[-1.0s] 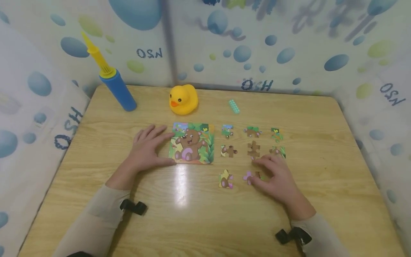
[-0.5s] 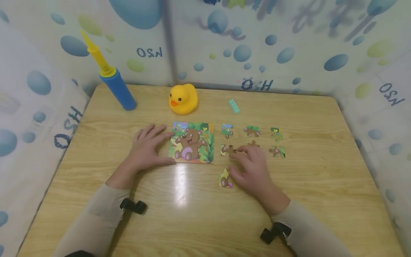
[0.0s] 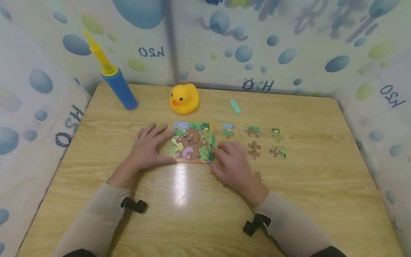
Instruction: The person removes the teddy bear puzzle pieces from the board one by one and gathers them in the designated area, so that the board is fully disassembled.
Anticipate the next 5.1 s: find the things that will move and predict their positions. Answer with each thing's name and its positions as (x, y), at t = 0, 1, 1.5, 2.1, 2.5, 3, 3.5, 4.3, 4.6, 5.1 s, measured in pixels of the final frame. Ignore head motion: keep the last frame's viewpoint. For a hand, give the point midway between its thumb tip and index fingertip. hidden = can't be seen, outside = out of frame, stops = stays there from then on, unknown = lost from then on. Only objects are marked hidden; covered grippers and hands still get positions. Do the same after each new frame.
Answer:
green leaf-patterned corner puzzle piece: (206, 155) (206, 154) (206, 154) (205, 152) (205, 152) (207, 152) (209, 158) (248, 162) (268, 169) (282, 175)
right hand: (208, 157) (203, 156) (203, 156) (204, 156) (204, 154) (204, 154) (207, 159) (245, 163) (265, 170) (280, 176)

